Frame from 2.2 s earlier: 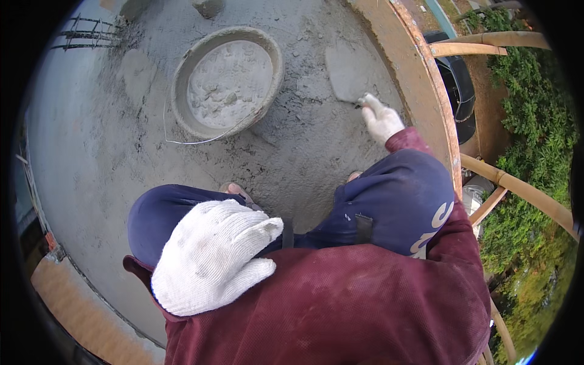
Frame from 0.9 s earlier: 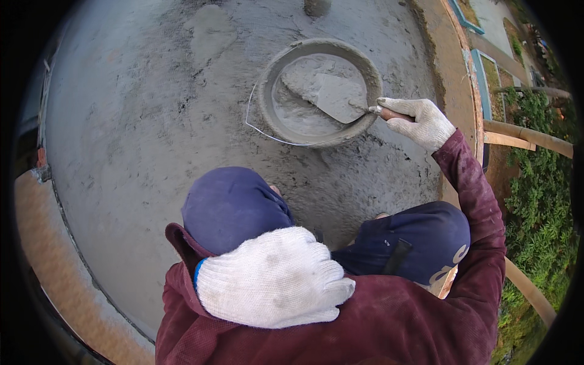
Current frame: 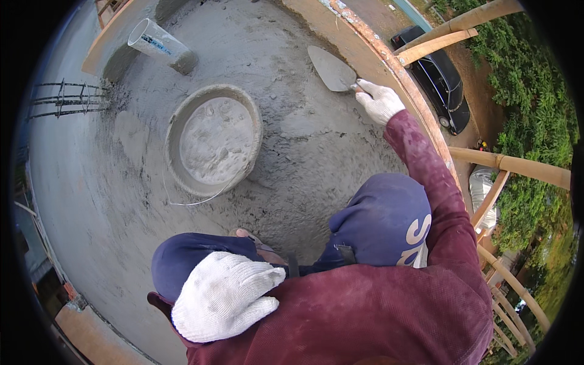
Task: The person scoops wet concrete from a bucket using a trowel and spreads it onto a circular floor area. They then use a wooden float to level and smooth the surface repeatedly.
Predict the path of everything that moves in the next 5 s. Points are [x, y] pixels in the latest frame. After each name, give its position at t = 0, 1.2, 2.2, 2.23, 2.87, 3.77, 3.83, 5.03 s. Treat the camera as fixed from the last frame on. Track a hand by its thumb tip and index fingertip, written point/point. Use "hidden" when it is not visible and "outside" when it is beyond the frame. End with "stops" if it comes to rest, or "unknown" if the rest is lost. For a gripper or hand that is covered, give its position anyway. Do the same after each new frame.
metal trowel with wooden handle: [338, 76] [307, 116] [237, 125] [236, 125] [205, 160] [334, 77] [330, 76] [323, 119]
grey concrete bucket with wire handle: [214, 141] [214, 141] [207, 148] [207, 145] [186, 197] [191, 190] stops
left hand: [275, 305]/[278, 279] [269, 291]/[260, 259] [136, 154]/[153, 155] [138, 146]/[153, 150] [97, 192]/[136, 193] [265, 298]/[254, 258] [264, 296]/[251, 259] [268, 292]/[255, 253]
right hand: [360, 94]/[358, 84] [331, 126]/[328, 113] [262, 113]/[254, 107] [261, 116]/[253, 110] [246, 153]/[230, 141] [358, 117]/[349, 99] [354, 115]/[346, 95] [353, 133]/[348, 119]

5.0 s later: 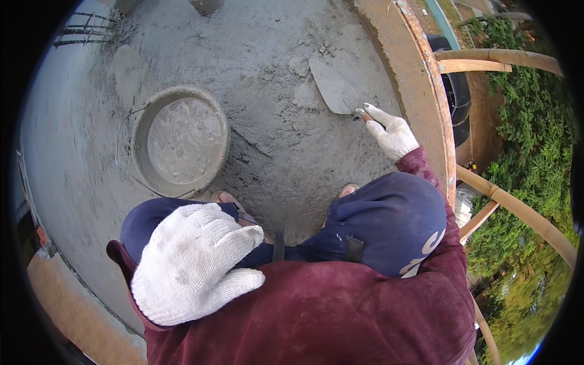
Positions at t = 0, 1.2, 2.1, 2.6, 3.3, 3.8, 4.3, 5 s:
metal trowel with wooden handle: [341, 97] [350, 38] [259, 61] outside outside [252, 45] outside outside
long wooden float: hidden hidden hidden hidden hidden hidden [424, 288] [391, 253]
left hand: [262, 282]/[253, 235] [252, 275]/[250, 235] [252, 291]/[246, 251] [252, 320]/[253, 280] [253, 312]/[250, 276] [267, 316]/[261, 278] outside outside
right hand: [369, 119]/[367, 104] [359, 58]/[362, 50] [339, 92]/[310, 63] outside outside [332, 80]/[301, 53] outside [386, 248]/[404, 237]

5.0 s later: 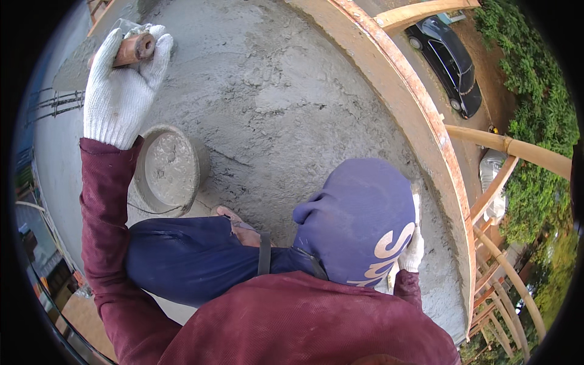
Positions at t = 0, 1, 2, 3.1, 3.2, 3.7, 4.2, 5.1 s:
metal trowel with wooden handle: [111, 50] [62, 92] [52, 97] [87, 62] [90, 56] [231, 47] [311, 108] [312, 101]
long wooden float: [411, 239] [334, 94] [266, 95] [315, 105] [325, 100] [351, 129] [392, 183] [391, 181]
left hand: [114, 43]/[140, 32] [68, 119]/[80, 99] [63, 132]/[79, 106] [90, 111]/[102, 97] [93, 108]/[104, 95] [202, 90]/[215, 98] [305, 135]/[298, 143] [303, 128]/[299, 133]
right hand: [402, 235]/[419, 219] [338, 92]/[331, 66] [269, 74]/[260, 61] [320, 114]/[307, 98] [328, 110]/[318, 95] [357, 135]/[349, 119] [402, 196]/[395, 180] [399, 193]/[394, 180]

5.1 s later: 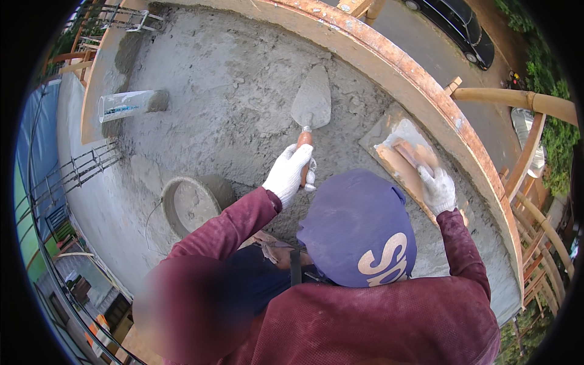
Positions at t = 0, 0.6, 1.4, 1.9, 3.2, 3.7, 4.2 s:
metal trowel with wooden handle: [310, 113] [295, 105] [340, 85] [294, 71] [152, 244] [145, 260] [135, 228]
long wooden float: [418, 170] [417, 168] [419, 168] [387, 138] [295, 109] [266, 134] [277, 139]
left hand: [307, 145]/[308, 149] [306, 140]/[305, 144] [380, 103]/[372, 106] [314, 114]/[318, 108] [154, 293]/[137, 269] [159, 303]/[140, 285] [155, 274]/[134, 257]
right hand: [428, 181]/[420, 169] [429, 181]/[419, 169] [429, 181]/[420, 166] [396, 147]/[381, 129] [289, 97]/[269, 86] [256, 126]/[239, 112] [269, 133]/[262, 123]

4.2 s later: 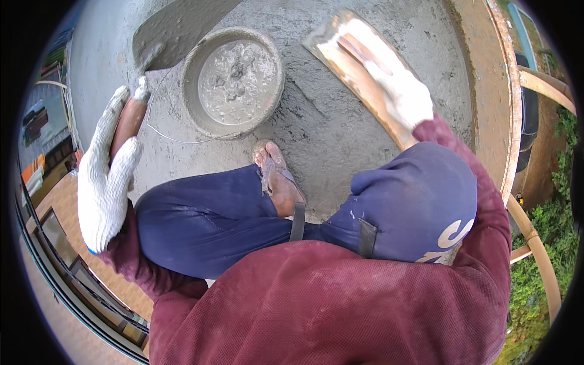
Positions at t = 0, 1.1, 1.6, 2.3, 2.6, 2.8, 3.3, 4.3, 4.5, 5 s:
metal trowel with wooden handle: [153, 50] [130, 47] [132, 52] [95, 99] [111, 92] [117, 95] [137, 90] [159, 14] outside outside
long wooden float: [374, 82] [358, 120] [368, 132] [384, 166] [378, 84] [333, 99] [318, 81] [447, 110] [445, 176] [443, 149]
left hand: [139, 135]/[119, 95] [126, 85]/[119, 68] [144, 86]/[138, 83] [117, 120]/[124, 111] [142, 109]/[146, 104] [148, 111]/[149, 108] [157, 106]/[159, 105] [169, 42]/[168, 42] [121, 44]/[133, 43] [325, 25]/outside
right hand: [376, 71]/[372, 57] [343, 101]/[337, 86] [382, 146]/[381, 135] [384, 173]/[372, 137] [385, 32]/outside [327, 68]/[330, 41] [318, 56]/[311, 29] [442, 72]/[446, 55] [443, 174]/[446, 157] [443, 127]/[447, 108]

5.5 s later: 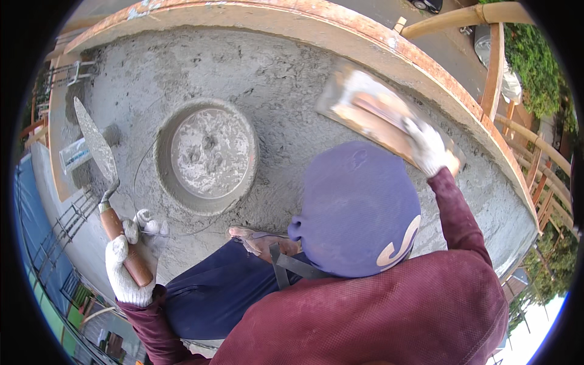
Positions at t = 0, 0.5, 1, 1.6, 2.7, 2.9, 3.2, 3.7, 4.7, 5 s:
metal trowel with wooden handle: [109, 178] [94, 150] [193, 112] [213, 134] [306, 81] [369, 65] [353, 82] [359, 119] [325, 106] [342, 92]
long wooden float: [391, 122] hidden hidden hidden hidden hidden hidden [441, 182] stops
left hand: [121, 243]/[129, 226] [102, 203]/[95, 164] [145, 206]/[108, 189] [152, 224]/[120, 194] [101, 178]/[89, 156] [107, 169]/[96, 144] [112, 168]/[101, 140] [131, 163]/[126, 133] [131, 181]/[124, 149] [130, 186]/[123, 155]
right hand: [411, 137]/[401, 118] [218, 91]/[212, 82] [241, 125]/[240, 98] [225, 109]/[223, 104] [376, 109]/[366, 84] [409, 100]/[404, 75] [375, 117]/[381, 104] [386, 141]/[386, 136] [351, 126]/[355, 122] [365, 115]/[368, 113]

